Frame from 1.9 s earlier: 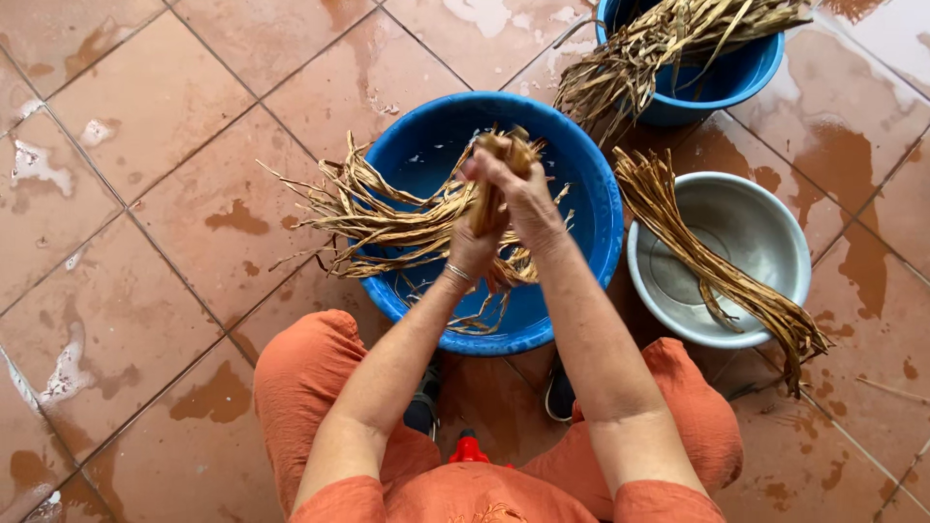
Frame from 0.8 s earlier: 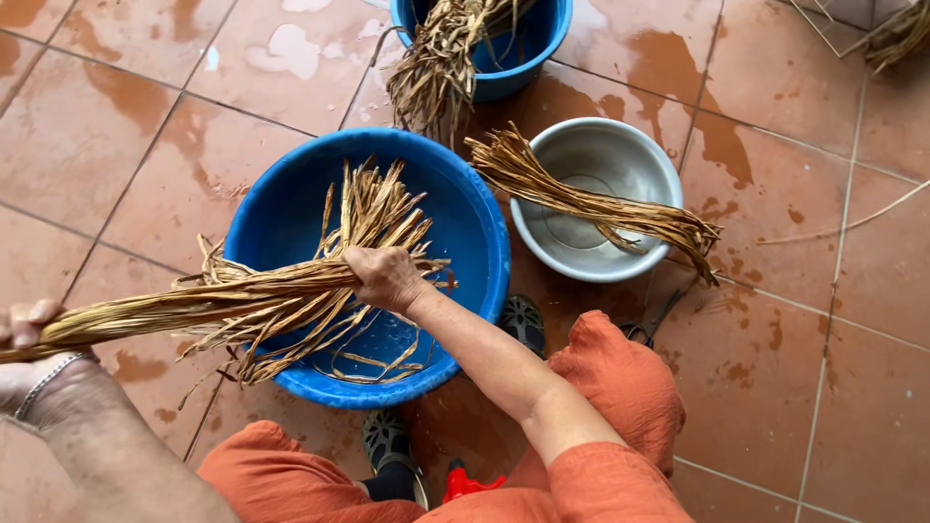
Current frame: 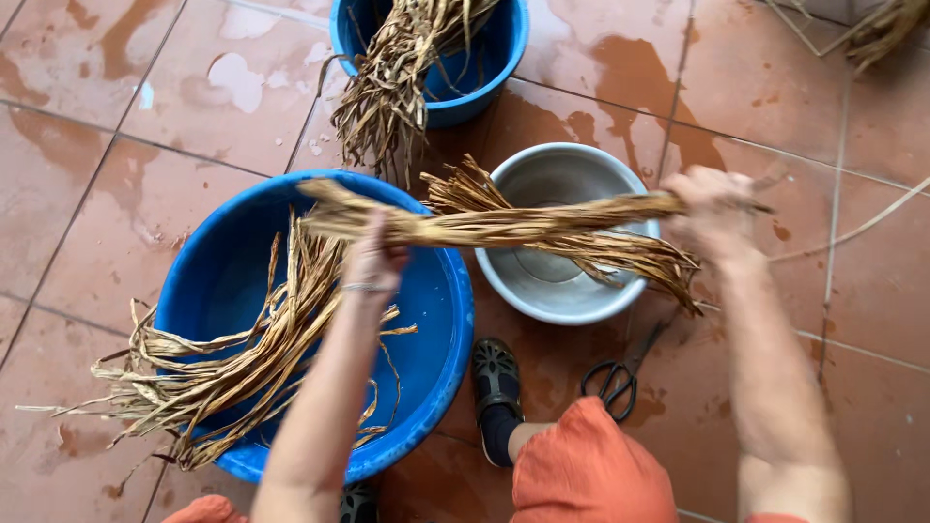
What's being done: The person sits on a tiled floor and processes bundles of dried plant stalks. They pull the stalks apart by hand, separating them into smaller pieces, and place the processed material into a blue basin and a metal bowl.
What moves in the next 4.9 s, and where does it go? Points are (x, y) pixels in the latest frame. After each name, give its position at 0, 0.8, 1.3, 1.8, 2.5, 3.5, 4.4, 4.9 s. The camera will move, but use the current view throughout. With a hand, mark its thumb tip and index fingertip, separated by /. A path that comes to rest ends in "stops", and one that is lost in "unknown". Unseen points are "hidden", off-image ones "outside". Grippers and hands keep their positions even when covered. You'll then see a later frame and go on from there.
thick bundle of golden dried stalks: (523, 224) (561, 241) stops
thin bunch of wet stalks: hidden hidden (343, 363) (357, 362) (423, 347) (424, 380) (406, 366) (404, 379)
left hand: (374, 214)/(380, 222) (352, 309)/(355, 300) (385, 337)/(379, 332) (405, 314)/(410, 310) (420, 339)/(421, 339) (372, 391)/(367, 387) (393, 357)/(393, 348) (403, 325)/(409, 321)
right hand: (666, 199)/(661, 197) (649, 239)/(655, 211) (433, 310)/(429, 295) (402, 298)/(385, 297) (455, 227)/(447, 237) (422, 282)/(419, 280) (399, 299)/(392, 297) (402, 307)/(391, 312)

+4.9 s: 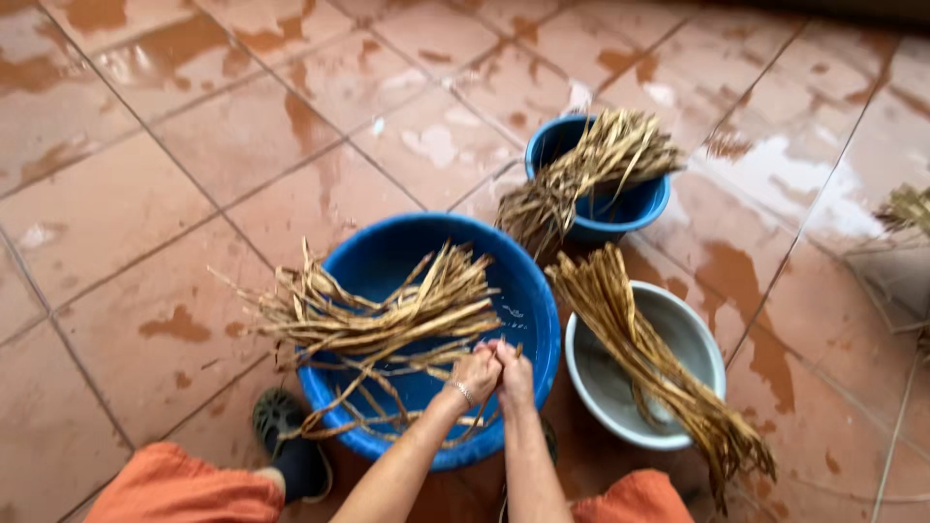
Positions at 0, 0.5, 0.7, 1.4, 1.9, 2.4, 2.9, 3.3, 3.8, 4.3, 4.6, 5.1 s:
thin bunch of wet stalks: (472, 400) (501, 391) (512, 393) (479, 419) (477, 396) (467, 375) (487, 372) (530, 360) (494, 395) (499, 402) (475, 383) (481, 388)
left hand: (495, 354)/(496, 356) (492, 395)/(489, 400) (481, 415)/(476, 419) (469, 379)/(472, 371) (483, 353)/(482, 358) (514, 335)/(508, 337) (532, 354)/(527, 356) (470, 401)/(465, 404) (425, 401)/(424, 398) (432, 414)/(429, 398) (473, 348)/(475, 341) (475, 342)/(477, 348)
right hand: (502, 340)/(491, 340) (593, 317)/(596, 318) (645, 311)/(640, 309) (506, 371)/(507, 379) (505, 344)/(500, 346) (524, 314)/(511, 315) (589, 298)/(580, 298) (676, 284)/(668, 283) (537, 324)/(541, 324) (502, 341)/(502, 344) (493, 324)/(491, 328) (484, 332)/(480, 334)

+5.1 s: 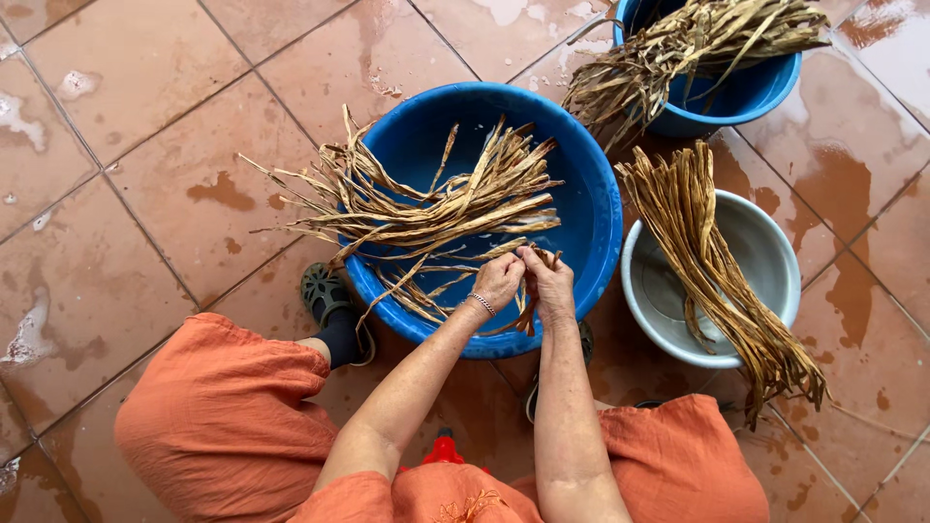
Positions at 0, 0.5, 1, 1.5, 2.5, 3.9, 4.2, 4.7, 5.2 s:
thin bunch of wet stalks: (520, 308) (551, 293) (571, 279) (497, 316) (540, 292) (517, 286) (509, 304) (522, 285) (514, 298)
left hand: (519, 261)/(520, 267) (522, 306)/(518, 313) (462, 312)/(462, 305) (480, 326)/(482, 303) (564, 260)/(557, 267) (469, 292)/(466, 286) (480, 245)/(483, 236) (505, 300)/(504, 291) (530, 256)/(530, 259)
right hand: (530, 252)/(525, 253) (662, 227)/(658, 232) (711, 226)/(689, 228) (514, 261)/(521, 271) (582, 234)/(564, 236) (565, 235)/(566, 235) (520, 271)/(520, 272) (552, 241)/(550, 244) (537, 245)/(527, 243)

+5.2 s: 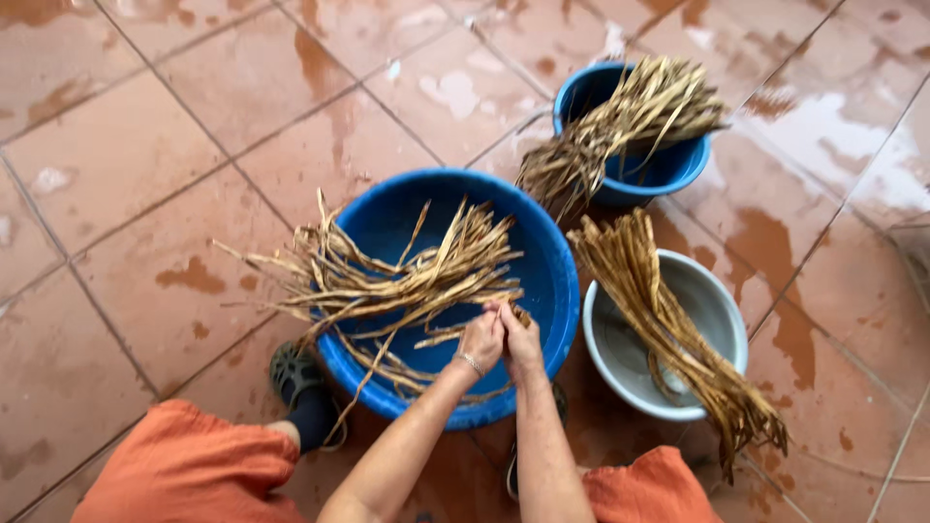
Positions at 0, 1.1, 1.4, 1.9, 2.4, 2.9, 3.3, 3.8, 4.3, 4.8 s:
thin bunch of wet stalks: (487, 356) (527, 353) (548, 327) (486, 371) (491, 371) (508, 346) (504, 334) (526, 334) (594, 317) (506, 364)
left hand: (499, 313)/(500, 316) (507, 386)/(501, 386) (442, 371)/(438, 368) (448, 351)/(450, 335) (464, 393)/(459, 386) (521, 306)/(520, 299) (543, 311)/(535, 318) (543, 343)/(537, 344) (448, 376)/(446, 376) (411, 350)/(411, 328)
right hand: (504, 302)/(495, 300) (644, 286)/(639, 287) (676, 270)/(675, 274) (517, 309)/(515, 314) (507, 317)/(514, 318) (530, 289)/(526, 286) (557, 282)/(544, 289) (614, 274)/(611, 277) (742, 256)/(740, 255) (542, 305)/(539, 309)

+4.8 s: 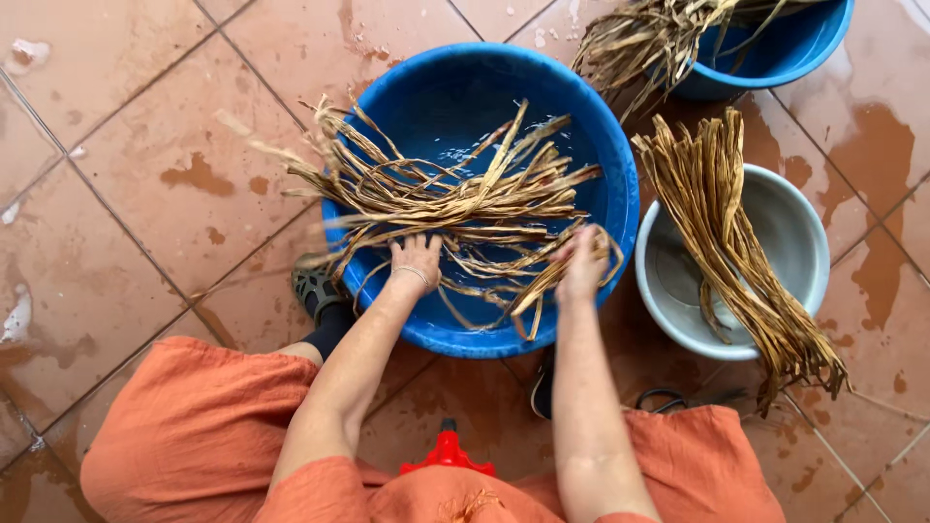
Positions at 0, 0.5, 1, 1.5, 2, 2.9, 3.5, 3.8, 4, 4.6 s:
thin bunch of wet stalks: (538, 288) (516, 301) (525, 299) (545, 281) (543, 289) (597, 270) (621, 271) (565, 282) (546, 268) (529, 278)
left hand: (436, 266)/(435, 242) (489, 259)/(495, 243) (485, 245)/(480, 220) (521, 291)/(519, 281) (557, 238)/(555, 238) (550, 308)/(541, 309) (476, 294)/(493, 267) (482, 307)/(497, 280) (467, 315)/(474, 290) (520, 236)/(520, 224)
right hand: (584, 226)/(580, 230) (512, 264)/(516, 262) (529, 254)/(526, 257) (579, 218)/(571, 211) (571, 224)/(555, 221) (763, 204)/(763, 206) (725, 197)/(722, 199) (583, 216)/(589, 220) (569, 212)/(571, 217) (532, 213)/(523, 211)

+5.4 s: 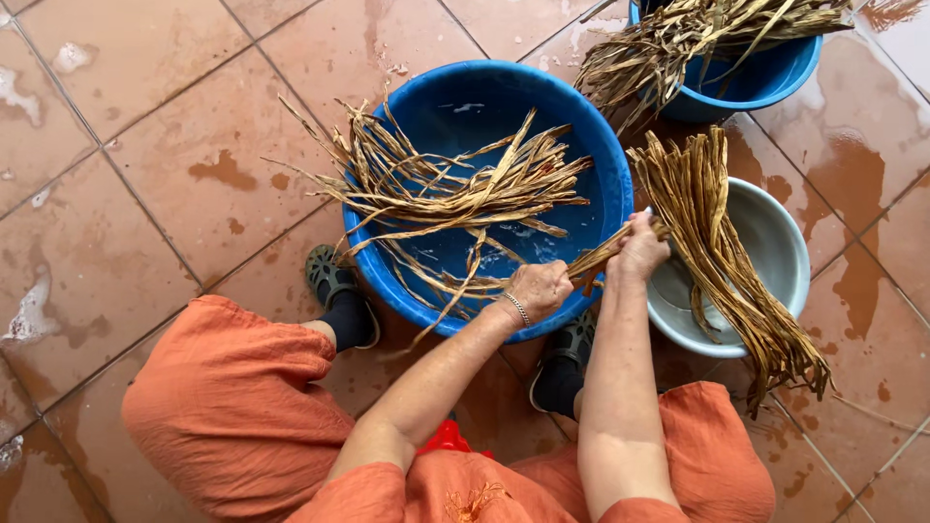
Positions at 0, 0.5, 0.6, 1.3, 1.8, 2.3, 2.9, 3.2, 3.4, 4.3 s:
thin bunch of wet stalks: (574, 273) (585, 270) (570, 264) (510, 300) (512, 291) (519, 285) (525, 287) (544, 264) (550, 271) (514, 300)
left hand: (560, 281)/(551, 286) (462, 307)/(461, 302) (450, 304)/(449, 296) (468, 231)/(470, 230) (482, 309)/(484, 307) (462, 274)/(459, 247) (539, 240)/(538, 244) (547, 282)/(542, 286) (533, 299)/(528, 304) (477, 272)/(483, 260)
right hand: (647, 216)/(644, 220) (703, 204)/(700, 203) (652, 200)/(651, 198) (520, 257)/(522, 258) (535, 247)/(527, 247) (532, 242)/(532, 243) (549, 232)/(544, 231) (620, 221)/(610, 225) (661, 220)/(659, 223) (543, 260)/(546, 265)

